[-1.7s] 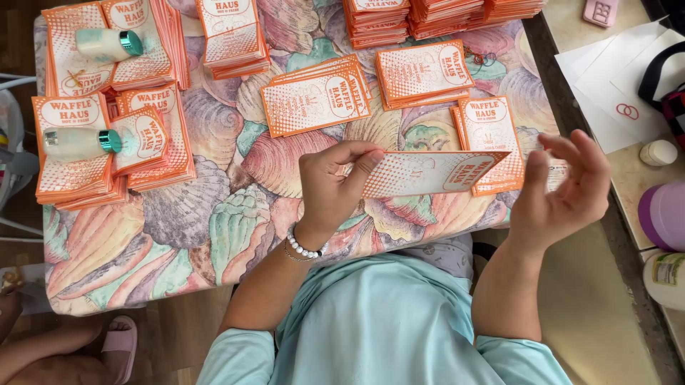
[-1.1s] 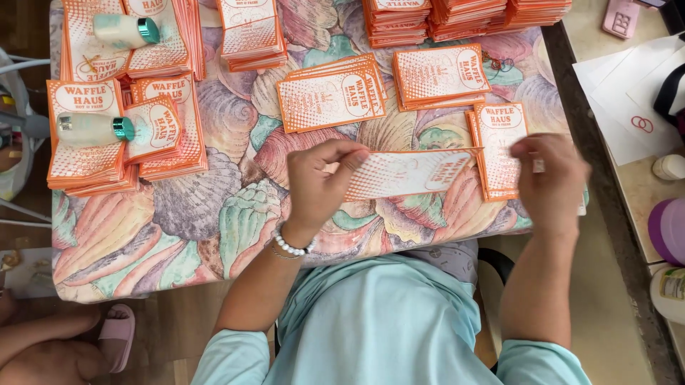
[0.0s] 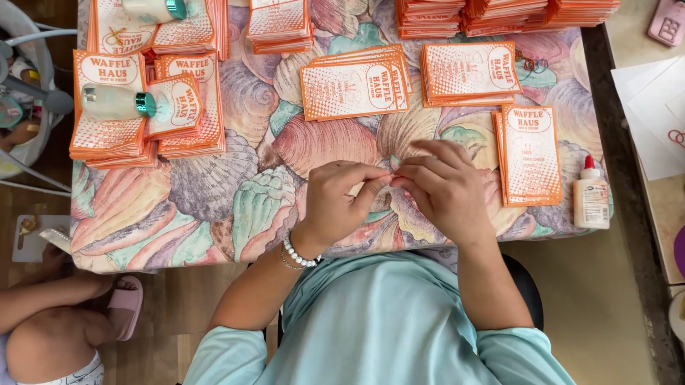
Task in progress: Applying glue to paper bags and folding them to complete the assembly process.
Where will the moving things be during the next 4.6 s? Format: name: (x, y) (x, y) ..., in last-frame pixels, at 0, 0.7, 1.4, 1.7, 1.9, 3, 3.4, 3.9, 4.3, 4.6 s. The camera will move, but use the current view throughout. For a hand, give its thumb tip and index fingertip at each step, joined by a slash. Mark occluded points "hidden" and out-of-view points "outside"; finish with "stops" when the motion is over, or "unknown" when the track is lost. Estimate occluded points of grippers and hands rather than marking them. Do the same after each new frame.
orange Waffle Haus paper bag: (392, 176) (432, 235) (544, 144) (534, 141) (534, 143) (542, 154) (542, 154) (534, 148) hidden hidden
thin stack of orange paper bags: (529, 155) (529, 155) (529, 155) (529, 155) (529, 155) (529, 155) (529, 155) (530, 156) (518, 158) (550, 139)
loose stack of orange paper bags: (355, 83) (355, 83) (362, 82) (363, 82) (364, 83) (406, 148) (414, 152) (358, 166) (348, 168) (348, 168)
left hand: (387, 173)/(389, 176) (392, 187)/(393, 188) (348, 99)/(339, 54) (365, 125)/(357, 51) (363, 124)/(359, 47) (402, 163)/(385, 144) (403, 163)/(396, 170) (368, 150)/(336, 111) (510, 169)/(483, 128) (502, 156)/(482, 102)
right hand: (390, 178)/(396, 173) (466, 238)/(481, 163) (581, 138)/(582, 113) (507, 152)/(546, 125) (506, 154)/(552, 132) (411, 160)/(436, 127) (423, 160)/(435, 146) (531, 151)/(577, 136) (514, 161)/(537, 154) (530, 146)/(556, 133)

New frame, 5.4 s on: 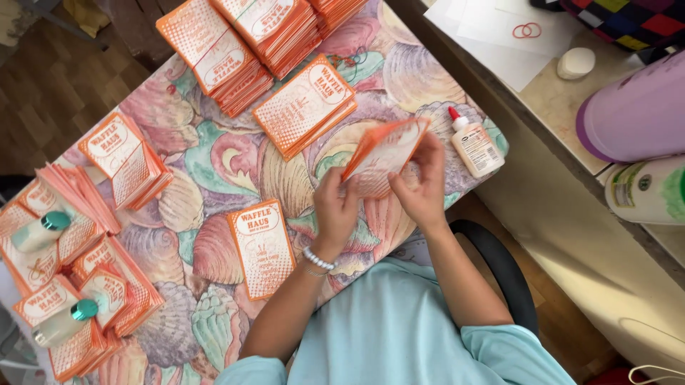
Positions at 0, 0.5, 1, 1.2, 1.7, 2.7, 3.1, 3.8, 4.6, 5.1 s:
thin stack of orange paper bags: (385, 156) (358, 165) (359, 163) (358, 165) (304, 152) hidden hidden hidden hidden hidden
thick stack of orange paper bags: (305, 107) (305, 107) (305, 107) (305, 107) (305, 107) (298, 101) (298, 109) (274, 122) (294, 106) (299, 109)
left hand: (354, 176)/(357, 176) (344, 176)/(347, 171) (332, 178)/(339, 177) (331, 177)/(338, 176) (253, 146)/(270, 155) (264, 132)/(257, 118) (239, 128)/(251, 122) (238, 125)/(247, 128) (245, 127)/(257, 124) (249, 128)/(265, 128)
right hand: (389, 173)/(423, 128) (360, 163)/(359, 162) (401, 142)/(400, 141) (387, 160)/(402, 103) (352, 118)/(348, 80) (312, 100)/(315, 53) (327, 114)/(310, 80) (310, 123)/(257, 84) (323, 113)/(306, 46) (321, 110)/(305, 58)

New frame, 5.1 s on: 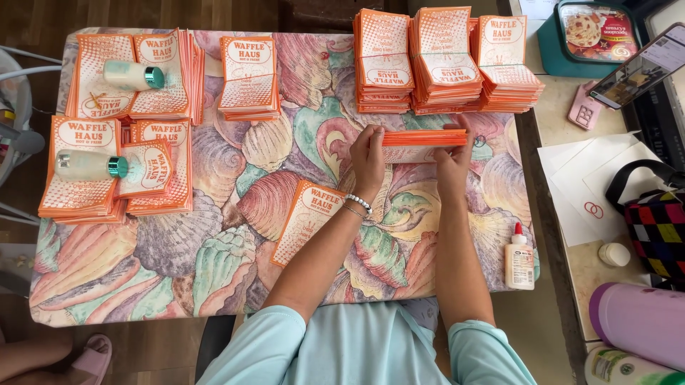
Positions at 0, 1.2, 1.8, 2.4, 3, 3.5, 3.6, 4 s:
thick stack of orange paper bags: (422, 145) (403, 148) (416, 146) (404, 140) stops
left hand: (379, 130)/(387, 139) (398, 143)/(397, 142) (400, 138)/(387, 119) (398, 170)/(386, 100) (374, 168)/(398, 105) (374, 166)/(405, 107) stops
right hand: (435, 157)/(459, 117) (404, 143)/(404, 136) (435, 161)/(445, 125) (420, 136)/(434, 122) (429, 136)/(452, 115) (430, 170)/(453, 125) (431, 169)/(451, 125) (435, 168)/(447, 128)

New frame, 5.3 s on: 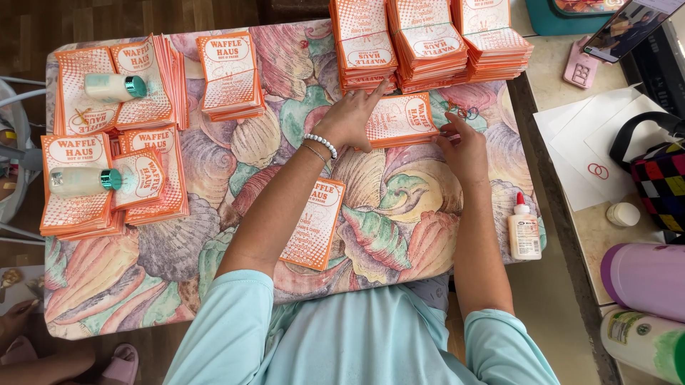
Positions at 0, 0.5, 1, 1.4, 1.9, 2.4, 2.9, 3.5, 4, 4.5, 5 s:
white glue bottle with red cap: (523, 231) (523, 231) (523, 231) (523, 231) (523, 231) (523, 231) (523, 231) (523, 231) (521, 229) (532, 233) (519, 217)
left hand: (365, 145)/(386, 78) (365, 147)/(387, 82) (366, 148)/(385, 89) (373, 150)/(363, 129) (365, 154)/(376, 120) (366, 153)/(381, 112) (367, 150)/(378, 109) (371, 156)/(376, 109) (308, 279)/(308, 251) (374, 255)/(375, 257) (318, 217)/(294, 175)
right hand: (434, 138)/(447, 115) (418, 141)/(414, 143) (421, 143)/(415, 146) (416, 147)/(403, 145) (410, 159)/(381, 99) (408, 157)/(383, 94) (414, 148)/(416, 84) (438, 148)/(458, 110) (508, 244)/(536, 226) (535, 240)/(540, 237) (522, 227)/(546, 225)

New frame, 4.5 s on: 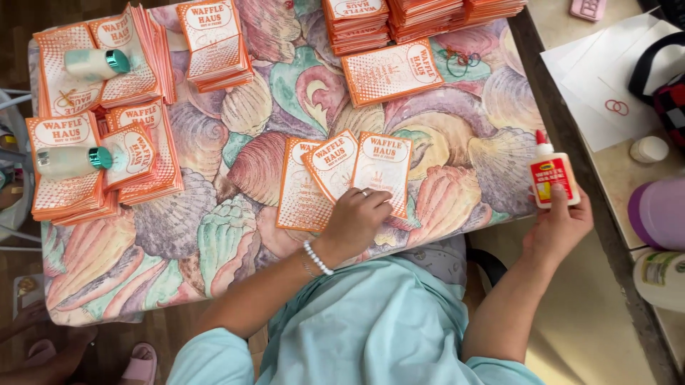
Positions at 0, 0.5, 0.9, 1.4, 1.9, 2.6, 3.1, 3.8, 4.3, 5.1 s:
white glue bottle with red cap: (552, 174) (536, 161) stops
orange Waffle Haus paper bag: (381, 174) (389, 180) (405, 175) (452, 155) (452, 155) (452, 155) (452, 155) (452, 155) (455, 151) (473, 150)
orange Waffle Haus paper bag: (336, 168) (344, 178) (355, 181) (382, 174) (417, 169) (429, 174) (429, 174) (429, 174) (429, 174) (418, 170)
orange Waffle Haus paper bag: hidden hidden hidden (362, 206) (343, 183) (375, 180) (375, 180) (369, 178) (372, 182) (365, 182)
orange Waffle Haus paper bag: hidden hidden hidden (300, 248) (300, 248) (307, 210) (295, 196) (304, 195) stops
orange Waffle Haus paper bag: (303, 186) (306, 189) (302, 219) (302, 219) (302, 219) (271, 212) (241, 213) (248, 212) stops
left hand: (382, 214)/(383, 215) (320, 180)/(290, 139) (331, 189)/(320, 155) (357, 173)/(345, 156) (335, 163)/(303, 127) (296, 215)/(289, 181) (270, 233)/(261, 197) (307, 234)/(309, 203) (367, 227)/(377, 198) (403, 214)/(410, 187)
right hand: (557, 182)/(561, 180) (540, 171)/(567, 165) (397, 198)/(403, 172) (395, 187)/(420, 153) (385, 191)/(393, 159) (323, 236)/(334, 194) (303, 221)/(306, 181) (350, 206)/(354, 176) (445, 183)/(454, 158) (493, 173)/(499, 159)

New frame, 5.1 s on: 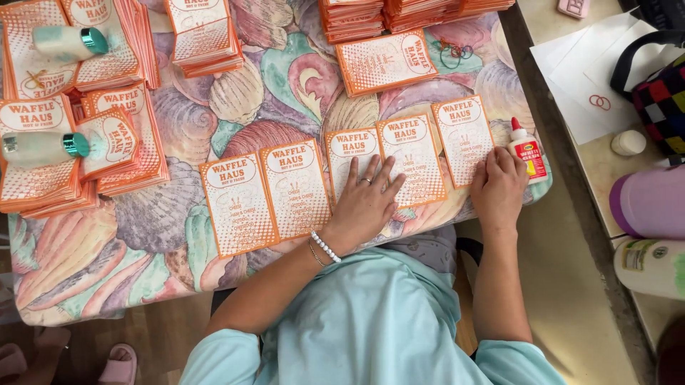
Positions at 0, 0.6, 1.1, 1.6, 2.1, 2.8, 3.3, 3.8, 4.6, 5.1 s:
white glue bottle with red cap: (527, 154) (528, 145) (532, 145) (538, 144) (539, 143) (574, 142) (583, 152) (534, 138) (495, 165) (496, 184)
left hand: (396, 203)/(404, 177) (435, 208)/(439, 177) (431, 209)/(436, 179) (464, 205)/(471, 177) (464, 206)/(473, 173) (474, 179)/(477, 183) (487, 171)/(480, 174) (430, 175)/(423, 159) (419, 217)/(419, 185) (411, 215)/(419, 191)
right hand: (483, 163)/(489, 150) (512, 157)/(529, 137) (516, 157)/(534, 136) (526, 162)/(547, 141) (530, 157)/(549, 139) (597, 145)/(569, 137) (611, 162)/(573, 147) (562, 146)/(537, 136) (482, 162)/(491, 165) (486, 184)/(501, 183)

